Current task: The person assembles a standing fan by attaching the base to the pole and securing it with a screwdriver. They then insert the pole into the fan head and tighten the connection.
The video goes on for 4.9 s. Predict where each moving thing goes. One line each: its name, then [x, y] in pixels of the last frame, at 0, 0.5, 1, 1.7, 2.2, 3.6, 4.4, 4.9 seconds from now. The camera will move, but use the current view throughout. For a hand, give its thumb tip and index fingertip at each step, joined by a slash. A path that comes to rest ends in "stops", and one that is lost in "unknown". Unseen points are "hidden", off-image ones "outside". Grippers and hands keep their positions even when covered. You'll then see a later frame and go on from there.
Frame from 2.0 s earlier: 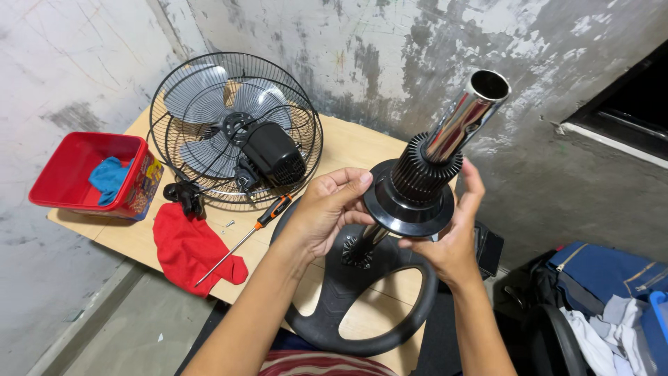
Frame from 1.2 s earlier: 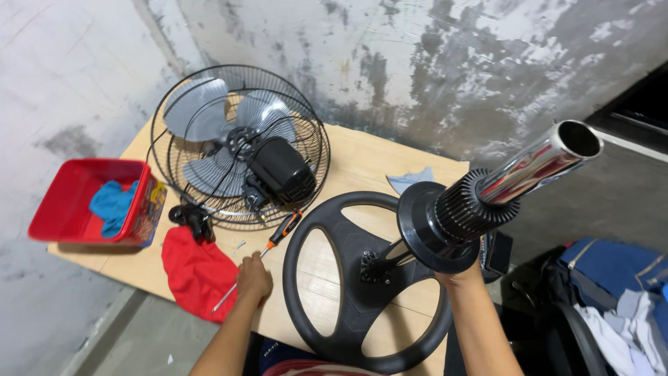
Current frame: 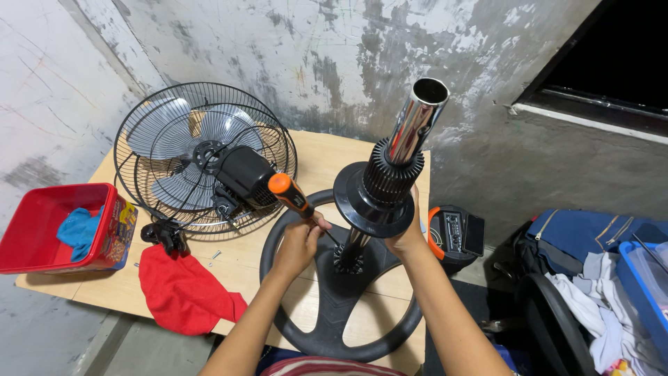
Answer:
orange and black screwdriver: [302, 208] [310, 209] [317, 211] [330, 205] [314, 201] [272, 257] [284, 271] [284, 282]
black conical cover ring: [373, 204] [374, 203] [373, 205] [378, 204] [380, 209] [367, 216] [370, 205] [365, 225]
left hand: [318, 226]/[323, 224] [322, 225]/[325, 222] [327, 227]/[329, 223] [333, 225]/[336, 218] [329, 217]/[330, 214] [272, 262]/[269, 263] [283, 277]/[283, 261] [377, 204]/[364, 115]
right hand: [381, 190]/[384, 174] [380, 195]/[386, 179] [374, 199]/[376, 191] [380, 201]/[379, 190] [384, 219]/[385, 178] [378, 254]/[384, 174] [366, 246]/[386, 175] [366, 238]/[369, 195]

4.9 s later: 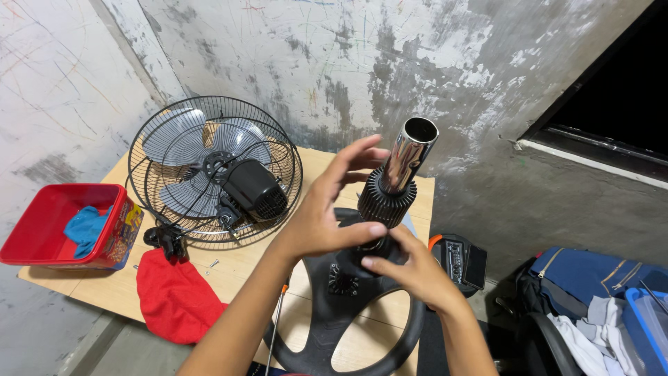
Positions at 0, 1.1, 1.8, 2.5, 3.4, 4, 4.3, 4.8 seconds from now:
black conical cover ring: [365, 249] [351, 291] stops
black ribbed locking collar: [386, 198] [395, 200] [392, 206] [398, 205] [392, 207] [392, 208] stops
chrome inner tube: [408, 156] [408, 156] [408, 156] [408, 185] [428, 150] [432, 148] [430, 152] [439, 147]
left hand: [376, 229]/[370, 145] [427, 221]/[424, 172] [409, 223]/[361, 165] [407, 201]/[403, 166] [437, 131]/[449, 111] [438, 128]/[452, 109] stops
right hand: [366, 262]/[372, 220] [354, 226]/[354, 220] [356, 228]/[353, 218] [365, 245]/[385, 204] [410, 221]/[390, 188] [410, 221]/[397, 192] [374, 233]/[387, 185] [354, 223]/[395, 182]

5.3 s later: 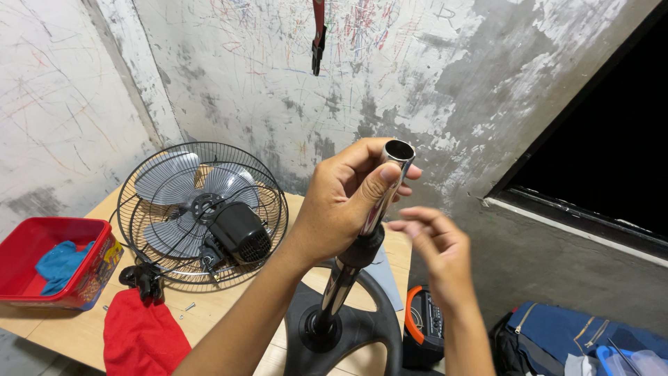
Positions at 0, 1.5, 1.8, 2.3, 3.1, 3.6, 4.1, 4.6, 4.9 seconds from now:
black ribbed locking collar: [362, 248] [451, 31] [467, 9] outside [456, 112] [408, 171] [368, 221] [335, 262] [335, 237]
chrome inner tube: [384, 188] [419, 119] [426, 113] [440, 73] [444, 62] [415, 129] stops
left hand: [393, 169]/[406, 157] [415, 172]/[403, 176] [416, 183]/[419, 167] [383, 215]/[394, 203] [375, 223]/[384, 214] [338, 224]/[358, 203] [367, 223]/[369, 180] [348, 210]/[353, 192] [340, 237]/[344, 237]
right hand: [401, 231]/[402, 211] [424, 72]/[407, 68] [425, 35]/[433, 39] outside [439, 115]/[421, 129] [364, 237]/[351, 239] [365, 241]/[355, 233] [357, 248]/[347, 248] [345, 250]/[330, 261]

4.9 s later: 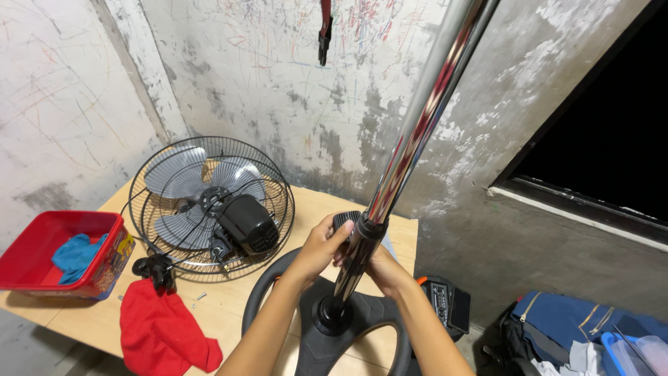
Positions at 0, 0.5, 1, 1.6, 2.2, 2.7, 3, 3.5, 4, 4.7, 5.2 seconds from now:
black conical cover ring: [333, 314] [333, 314] [333, 314] [334, 313] [343, 281] [395, 184] [432, 95] outside [252, 227] [237, 284] [232, 292]
black ribbed locking collar: [345, 222] [239, 290] [232, 296] [243, 283] stops
chrome inner tube: [426, 110] [426, 110] [426, 110] [426, 110] [426, 110] [426, 110] [426, 110] [438, 99] [408, 156] hidden hidden
left hand: [350, 224]/[354, 224] [252, 281]/[237, 286] [242, 301]/[216, 298] [321, 311]/[325, 311] [319, 280]/[329, 273] [348, 177]/[364, 168] [365, 86]/[382, 78] outside [229, 236]/[235, 235] [225, 298]/[227, 295] [224, 311]/[224, 307]
right hand: [355, 237]/[340, 248] [377, 239]/[339, 246] [334, 291]/[345, 271] [353, 313]/[353, 311] [364, 290]/[360, 283] [433, 196]/[419, 187] [485, 123]/[458, 113] [426, 117]/[425, 99] [401, 179]/[410, 131] [385, 207]/[372, 196] [366, 232]/[376, 192]

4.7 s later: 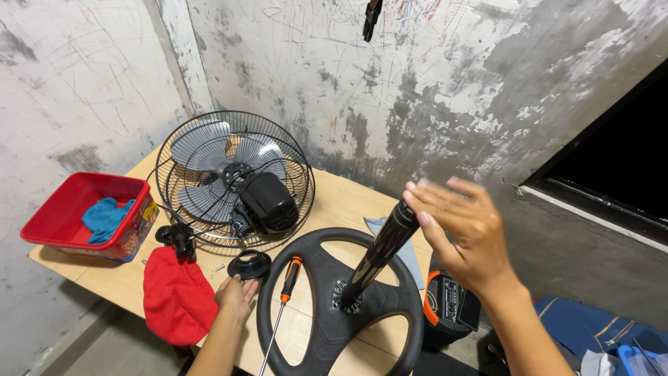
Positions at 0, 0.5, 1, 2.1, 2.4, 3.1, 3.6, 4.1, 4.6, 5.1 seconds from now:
orange and black screwdriver: [283, 303] [283, 303] [283, 303] [222, 247] [196, 203] [224, 220] stops
black conical cover ring: [249, 265] [243, 272] [239, 285] stops
chrome inner tube: hidden hidden hidden hidden hidden hidden [352, 317] [334, 309] [280, 316] [244, 291]
round black fan base with pole: [342, 305] [342, 305] [335, 302] [322, 298] [321, 295] [341, 297] [376, 311] [383, 294] [392, 277] [365, 291]
left hand: [237, 278]/[239, 275] [235, 290]/[235, 286] [252, 308]/[250, 310] [211, 295]/[214, 302] [203, 243]/[208, 242] [233, 300]/[239, 292] [342, 336]/[341, 312] [292, 327]/[296, 314] [224, 375]/[222, 357] [214, 366]/[218, 375]
right hand: [422, 211]/[408, 197] [394, 233]/[408, 192] [341, 274]/[350, 266] [344, 268]/[350, 272] [338, 273]/[346, 276] [372, 267]/[377, 270] [413, 275]/[416, 278] [427, 251]/[429, 254] [422, 237]/[426, 236] [387, 261]/[392, 260]

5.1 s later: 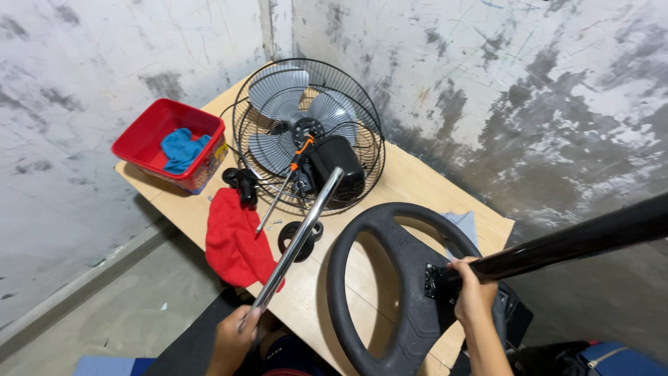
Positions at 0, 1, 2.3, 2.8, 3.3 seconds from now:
chrome inner tube: [295, 247] [282, 140] [292, 135] stops
round black fan base with pole: [423, 286] [371, 262] [370, 258] [371, 262] [375, 261]
left hand: [257, 308]/[259, 316] [255, 177]/[277, 180] [255, 210]/[266, 212] [276, 248]/[280, 230] [285, 254]/[290, 233]
right hand: [455, 262]/[461, 263] [387, 255]/[392, 254] [390, 253]/[395, 251] [390, 255]/[396, 253] [379, 277]/[398, 265]

